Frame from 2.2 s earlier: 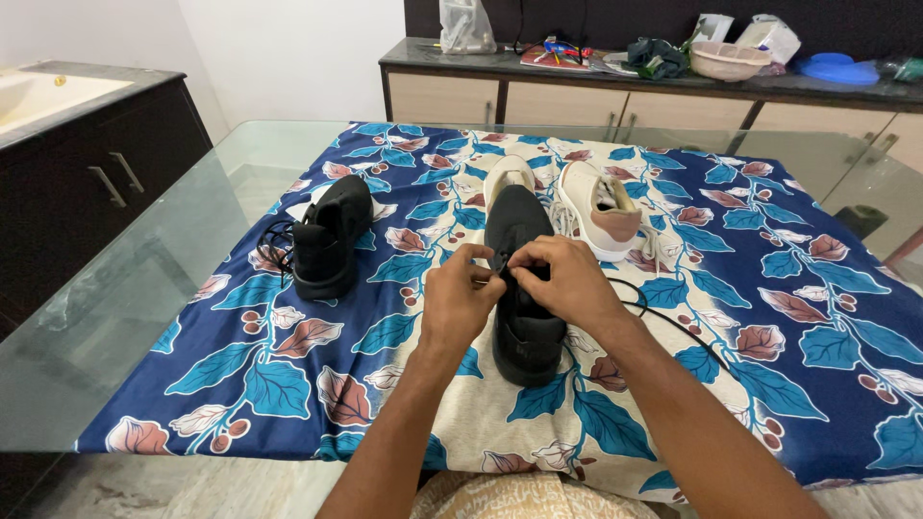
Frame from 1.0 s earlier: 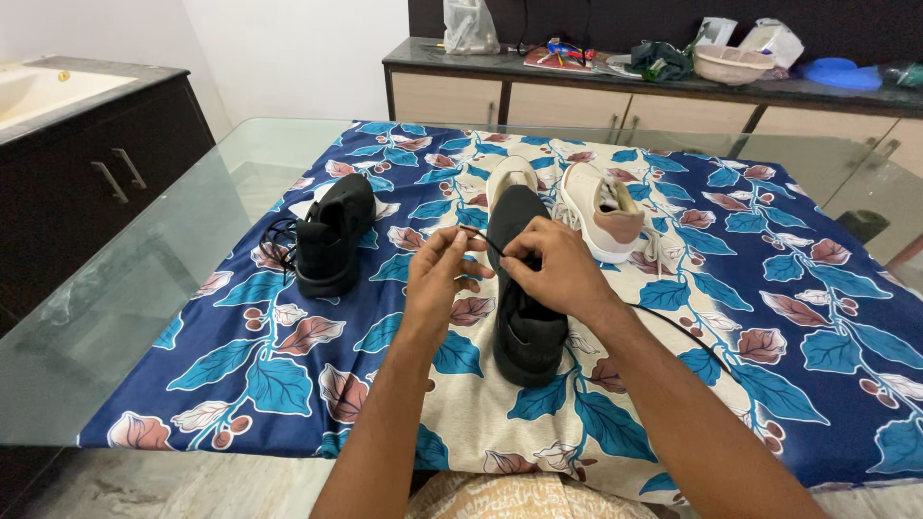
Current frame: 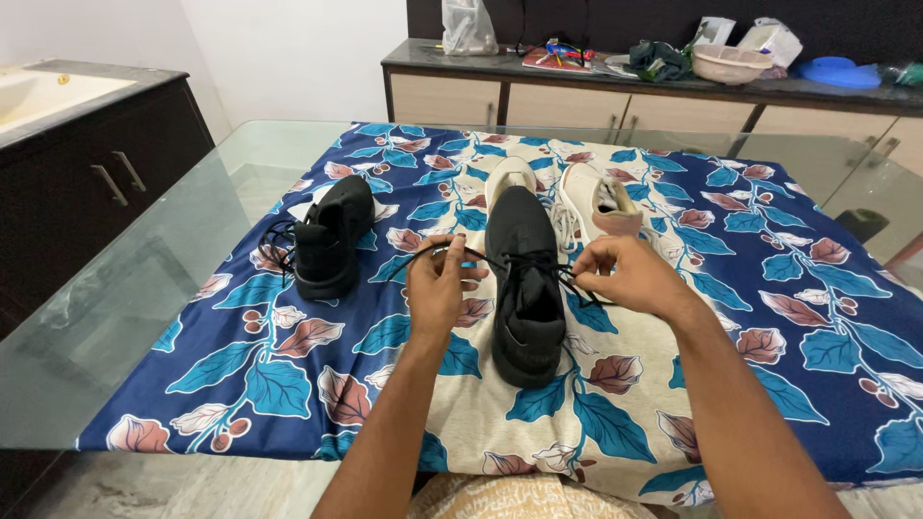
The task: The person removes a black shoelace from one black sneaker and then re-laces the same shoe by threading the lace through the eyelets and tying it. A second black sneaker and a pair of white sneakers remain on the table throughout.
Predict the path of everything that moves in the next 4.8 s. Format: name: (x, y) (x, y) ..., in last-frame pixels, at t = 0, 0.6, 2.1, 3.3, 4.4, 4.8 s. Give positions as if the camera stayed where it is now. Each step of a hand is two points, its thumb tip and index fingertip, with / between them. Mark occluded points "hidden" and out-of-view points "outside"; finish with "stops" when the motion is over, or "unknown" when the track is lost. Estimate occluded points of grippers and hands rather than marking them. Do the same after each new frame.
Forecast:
left hand: (458, 239)/(462, 241) (491, 255)/(490, 256) (486, 248)/(487, 245) (501, 264)/(500, 261) (277, 179)/(325, 184) (446, 280)/(452, 318)
right hand: (581, 280)/(578, 275) (541, 255)/(527, 221) (526, 283)/(516, 249) (516, 244)/(508, 229) (555, 290)/(565, 256) (604, 317)/(594, 289)

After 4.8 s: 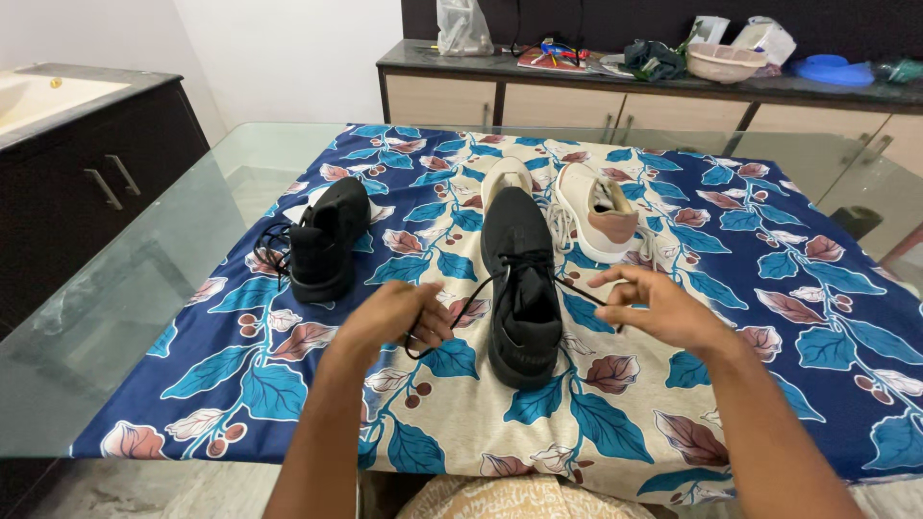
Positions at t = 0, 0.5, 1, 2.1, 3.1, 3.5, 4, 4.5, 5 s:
black shoelace: (519, 265) (545, 271) (537, 247) (510, 264) (501, 273) (504, 274) (503, 270) (513, 266) (483, 279)
left hand: (440, 282)/(447, 319) (512, 262)/(507, 263) (508, 246)/(521, 264) (499, 276)/(484, 252) (489, 285)/(478, 263) (497, 285)/(490, 277) (475, 272)/(473, 276) (419, 277)/(426, 282) (451, 268)/(455, 273)
right hand: (599, 317)/(589, 289) (698, 254)/(659, 216) (620, 235)/(608, 178) (521, 268)/(516, 256) (509, 284)/(508, 276) (509, 288)/(508, 278) (523, 290)/(529, 276) (538, 245)/(545, 231) (479, 293)/(480, 275)

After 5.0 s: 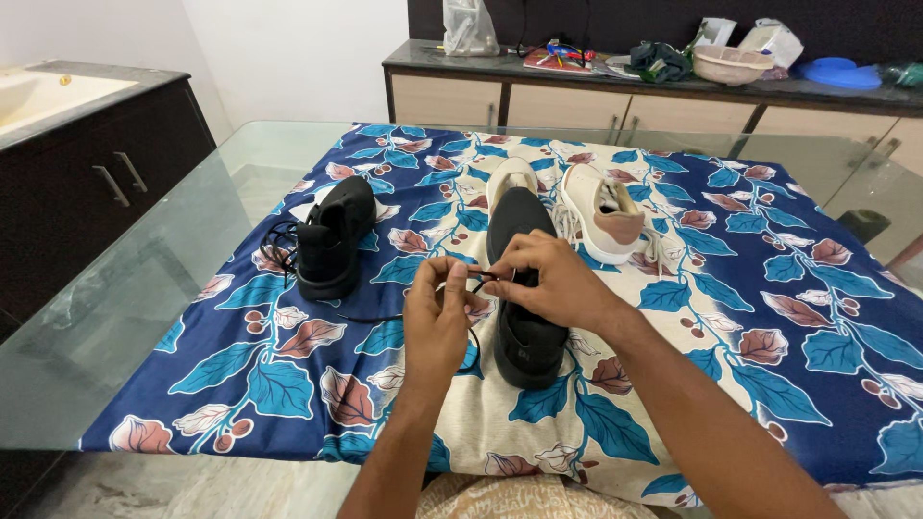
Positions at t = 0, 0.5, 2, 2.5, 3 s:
left hand: (458, 268)/(463, 272) (499, 286)/(493, 268) (504, 282)/(498, 278) (489, 277)/(484, 275) (415, 294)/(432, 305)
right hand: (487, 292)/(487, 274) (486, 293)/(472, 281) (503, 304)/(497, 263) (512, 301)/(505, 267) (602, 258)/(598, 247)

